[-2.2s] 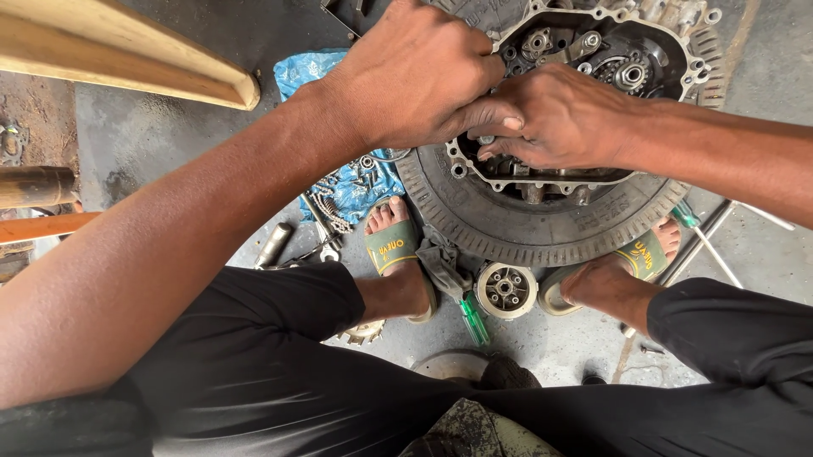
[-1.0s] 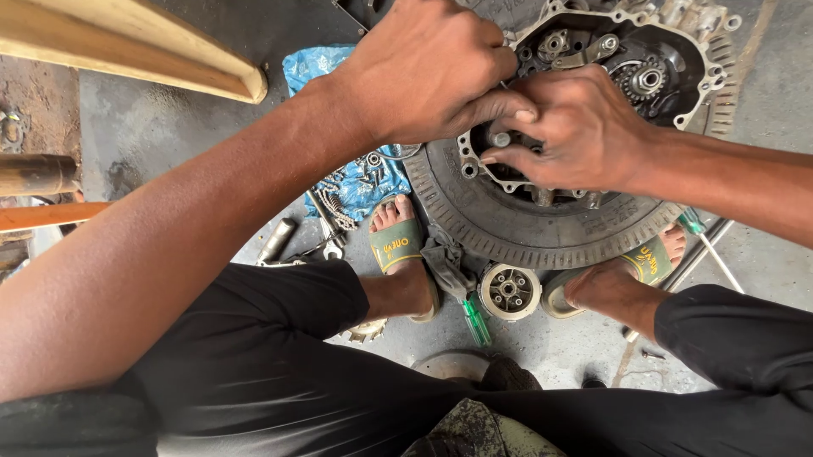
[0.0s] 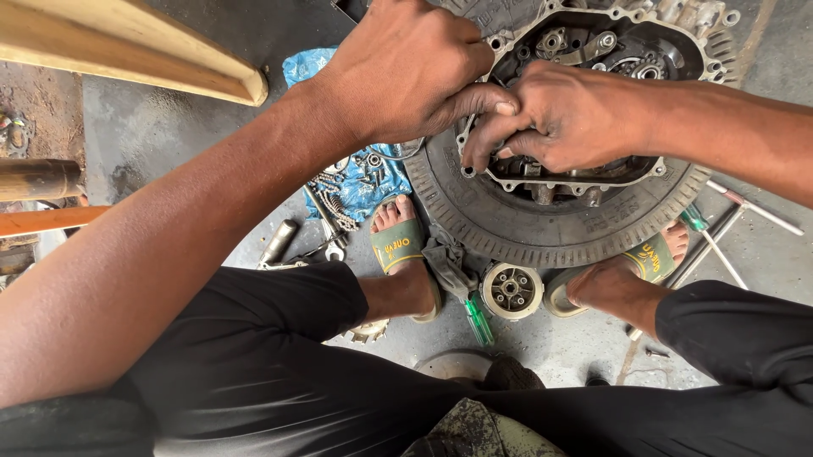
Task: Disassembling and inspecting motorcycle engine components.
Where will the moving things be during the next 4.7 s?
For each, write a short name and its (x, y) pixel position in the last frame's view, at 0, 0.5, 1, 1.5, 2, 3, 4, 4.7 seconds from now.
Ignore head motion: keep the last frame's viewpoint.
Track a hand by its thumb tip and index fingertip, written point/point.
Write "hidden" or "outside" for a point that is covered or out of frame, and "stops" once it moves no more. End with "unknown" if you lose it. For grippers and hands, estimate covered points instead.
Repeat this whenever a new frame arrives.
left hand: (509, 122)/(452, 82) (501, 117)/(442, 90) (479, 136)/(476, 118) (482, 149)/(460, 122) (483, 144)/(463, 121) (476, 133)/(464, 120) (498, 157)/(483, 142) (500, 152)/(483, 119)
right hand: (505, 161)/(466, 165) (512, 152)/(472, 171) (512, 148)/(480, 148) (510, 157)/(481, 149) (505, 157)/(487, 145) (497, 153)/(499, 131) (498, 148)/(495, 119) (528, 156)/(494, 107)

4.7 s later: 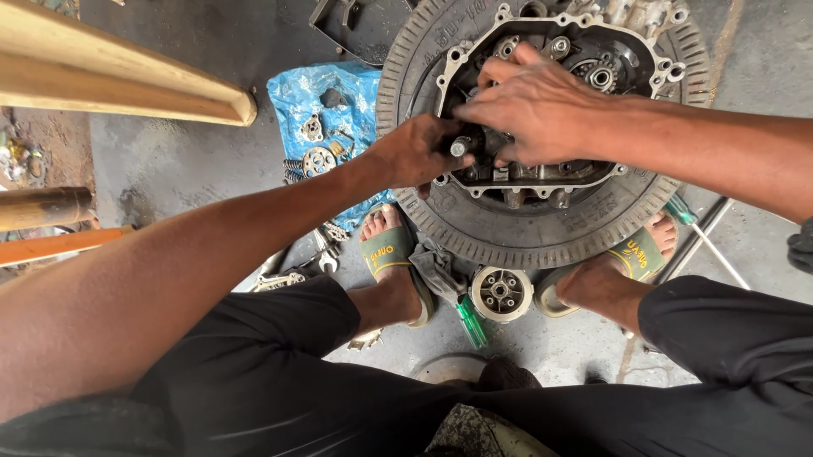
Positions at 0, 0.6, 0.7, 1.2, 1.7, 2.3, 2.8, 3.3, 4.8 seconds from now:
left hand: (475, 160)/(459, 128) (481, 164)/(469, 141) (477, 163)/(464, 143) (460, 160)/(457, 141) (457, 160)/(454, 142) (459, 159)/(443, 148) (460, 153)/(438, 153) (430, 126)/(433, 116) (428, 129)/(433, 118)
right hand: (505, 163)/(468, 116) (500, 129)/(449, 103) (496, 131)/(448, 105) (504, 127)/(442, 98) (500, 124)/(443, 99) (485, 171)/(471, 132) (469, 169)/(463, 139) (476, 151)/(441, 146) (463, 161)/(441, 154)

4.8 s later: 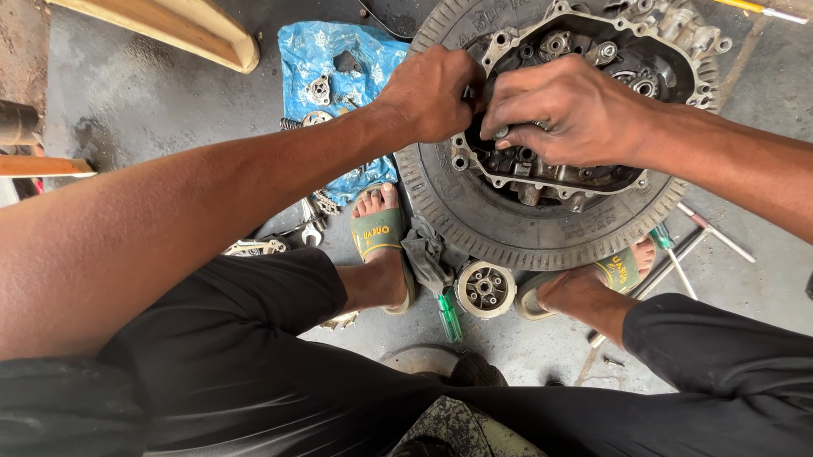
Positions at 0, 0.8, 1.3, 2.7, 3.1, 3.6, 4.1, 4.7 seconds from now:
steel kick-starter shaft: (500, 132) (499, 129) (501, 131) (488, 135) (491, 123) (487, 117) (491, 112) (488, 109)
left hand: (469, 108)/(474, 99) (465, 114)/(477, 100) (467, 117)/(483, 103) (485, 137)/(491, 117) (489, 154)/(475, 58) (500, 141)/(469, 82) (472, 139)/(473, 79) (484, 141)/(467, 77)
right hand: (508, 145)/(489, 135) (503, 140)/(489, 129) (508, 150)/(487, 133) (508, 136)/(484, 125) (513, 132)/(484, 114) (504, 127)/(481, 107) (504, 135)/(487, 108) (497, 131)/(483, 100)

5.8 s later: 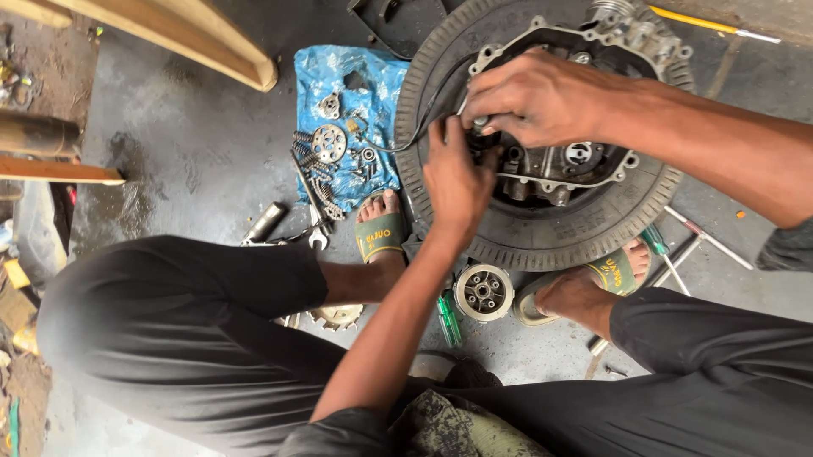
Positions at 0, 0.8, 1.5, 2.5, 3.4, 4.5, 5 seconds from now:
left hand: (499, 150)/(461, 116) (500, 148)/(465, 124) (469, 150)/(453, 107) (474, 154)/(456, 104) (500, 158)/(455, 102) (510, 154)/(456, 118) (489, 156)/(459, 104)

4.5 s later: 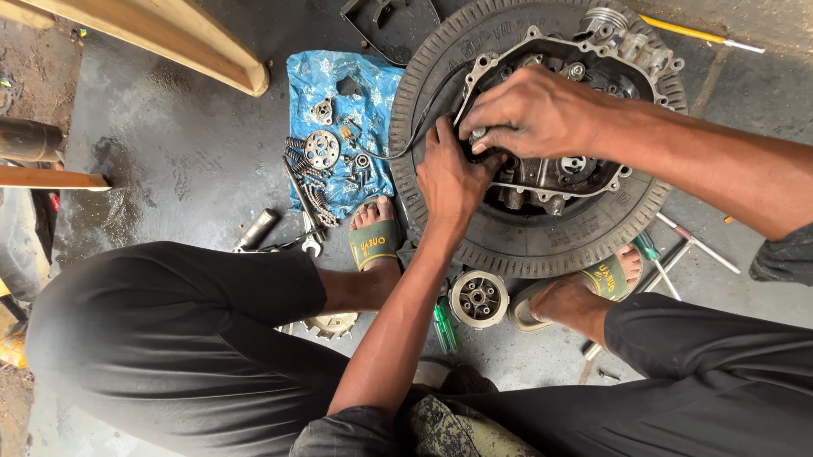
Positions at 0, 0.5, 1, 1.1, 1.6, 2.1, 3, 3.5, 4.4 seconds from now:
steel kick-starter shaft: (479, 132) (475, 133) (476, 129) (476, 127) (478, 130) (476, 133) (504, 136) hidden hidden
left hand: (505, 159)/(452, 123) (483, 161)/(454, 109) (470, 161)/(459, 117) (467, 158)/(459, 117) (484, 161)/(455, 107) (478, 145)/(466, 113) (510, 149)/(507, 129) (498, 173)/(509, 158) (569, 332)/(570, 319)
right hand: (480, 151)/(467, 135) (478, 151)/(465, 128) (480, 152)/(471, 126) (483, 151)/(472, 127) (485, 146)/(473, 127) (483, 148)/(473, 128) (766, 156)/(783, 136) outside outside

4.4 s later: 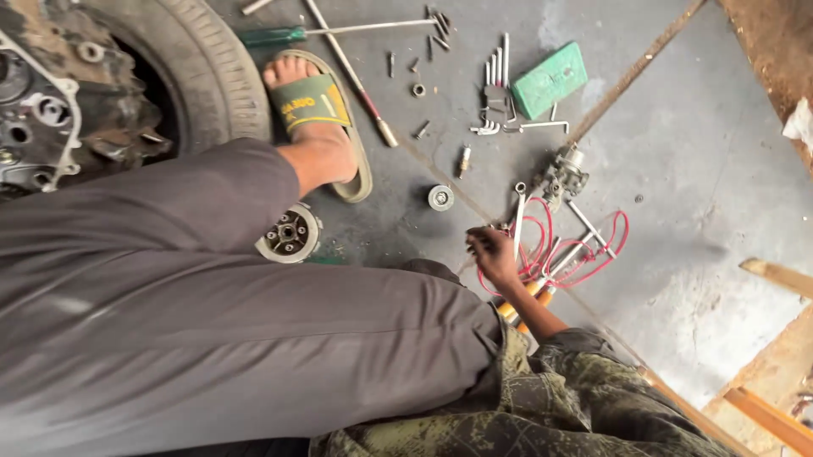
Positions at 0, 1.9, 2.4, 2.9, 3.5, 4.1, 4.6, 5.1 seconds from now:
grey cloth rag: (215, 312) (215, 312) (215, 312) (215, 312) (249, 298) (283, 338) (276, 313) (203, 384)
left hand: (320, 158)/(313, 143) (192, 389)/(204, 380) (273, 337)/(256, 329) (331, 351)/(309, 334) (262, 295)/(245, 284) (242, 340)/(232, 312) (279, 326)/(261, 296) outside

